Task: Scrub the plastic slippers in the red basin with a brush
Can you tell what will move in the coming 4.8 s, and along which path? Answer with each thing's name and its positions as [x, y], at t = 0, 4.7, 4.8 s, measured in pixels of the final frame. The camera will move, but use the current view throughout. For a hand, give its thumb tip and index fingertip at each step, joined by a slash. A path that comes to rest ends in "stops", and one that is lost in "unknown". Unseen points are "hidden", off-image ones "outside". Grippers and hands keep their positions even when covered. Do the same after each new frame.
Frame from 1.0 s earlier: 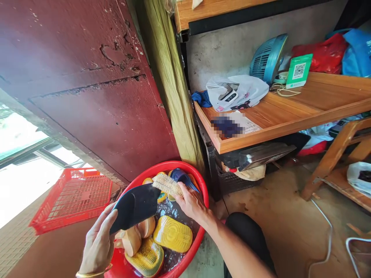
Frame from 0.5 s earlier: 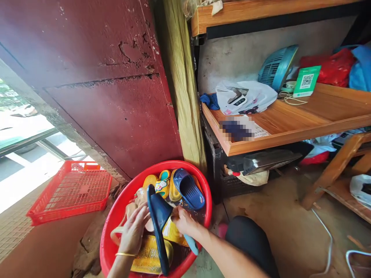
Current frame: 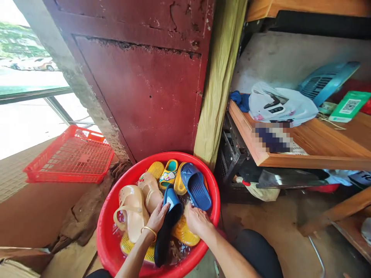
scrub brush with light blue handle: [189, 210] [178, 211] [178, 210]
dark blue plastic slipper: [167, 224] [174, 227] [174, 227]
left hand: [168, 204]/[168, 200] [169, 218]/[173, 209] [169, 217]/[173, 209]
right hand: [192, 214]/[189, 205] [175, 215]/[173, 209] [176, 217]/[173, 209]

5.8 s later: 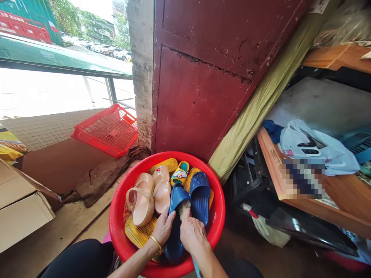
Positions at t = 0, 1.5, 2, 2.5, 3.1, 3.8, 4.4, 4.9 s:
scrub brush with light blue handle: [185, 214] [181, 214] [181, 212] [187, 212] [200, 219] [205, 188] [197, 193] [206, 191]
dark blue plastic slipper: [176, 222] [172, 219] [174, 218] [175, 220] [167, 200] [172, 212] [159, 192] [148, 192]
left hand: [175, 211]/[177, 205] [169, 224]/[175, 211] [169, 219]/[170, 216] [174, 214]/[175, 208] [166, 198]/[166, 190] [176, 208]/[174, 210] [155, 193]/[153, 187] [148, 195]/[142, 190]
right hand: [188, 224]/[186, 210] [189, 226]/[185, 212] [185, 228]/[182, 212] [192, 225]/[189, 209] [206, 226]/[200, 218] [206, 201]/[209, 188] [201, 207]/[203, 192] [209, 203]/[212, 192]

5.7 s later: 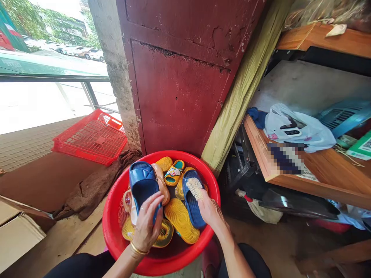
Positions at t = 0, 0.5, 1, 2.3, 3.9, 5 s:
scrub brush with light blue handle: [197, 191] [196, 194] [206, 186] [204, 192] [178, 204] [186, 198]
dark blue plastic slipper: [145, 191] [153, 189] [146, 191] [148, 185] stops
dark blue plastic slipper: [194, 201] [194, 201] [194, 201] hidden [172, 222] [172, 219]
left hand: [160, 212]/[164, 198] [174, 224]/[179, 209] [162, 203]/[157, 188] unknown
right hand: [201, 201]/[199, 191] [202, 204]/[197, 194] [209, 197]/[210, 186] [208, 203]/[203, 193] [187, 212]/[185, 199] [193, 208]/[191, 197]

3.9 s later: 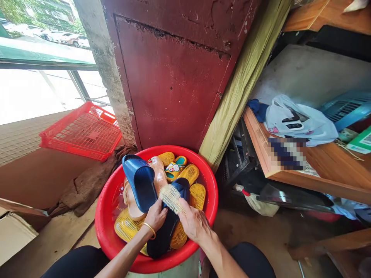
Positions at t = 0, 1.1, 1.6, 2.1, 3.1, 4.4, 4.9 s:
scrub brush with light blue handle: [174, 201] [182, 194] [194, 194] [191, 184] [189, 186] [187, 186] [179, 198]
left hand: [165, 208]/[170, 198] [166, 205]/[168, 201] [166, 206]/[166, 199] [166, 206]/[166, 199] [164, 204]/[166, 197] [165, 205]/[165, 198] [164, 203]/[162, 196]
right hand: [184, 209]/[181, 195] [189, 204]/[188, 193] [196, 201]/[195, 191] [196, 196]/[196, 186] [195, 197]/[193, 190] [193, 199]/[192, 189] [186, 210]/[183, 199]

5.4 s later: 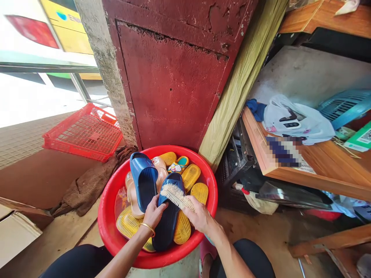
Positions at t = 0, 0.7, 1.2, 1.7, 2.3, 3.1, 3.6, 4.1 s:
scrub brush with light blue handle: [178, 198] [177, 198] [177, 194] [173, 198] [167, 202] [178, 213] [175, 213] [177, 198]

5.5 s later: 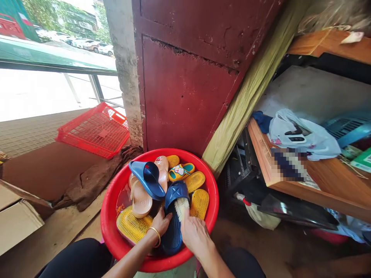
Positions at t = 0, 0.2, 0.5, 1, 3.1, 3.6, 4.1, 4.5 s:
scrub brush with light blue handle: [183, 211] [181, 209] [184, 209] [194, 209] [194, 196] [184, 211] [198, 204] [202, 213]
dark blue plastic slipper: [174, 218] [174, 218] [174, 218] [177, 213] [127, 187] [125, 187] [129, 192] [133, 196]
right hand: [190, 226]/[186, 211] [186, 219]/[183, 207] [186, 216]/[185, 210] [197, 215]/[194, 214] [196, 207]/[195, 199] [192, 218]/[190, 214] [203, 214]/[201, 209] [207, 222]/[204, 215]

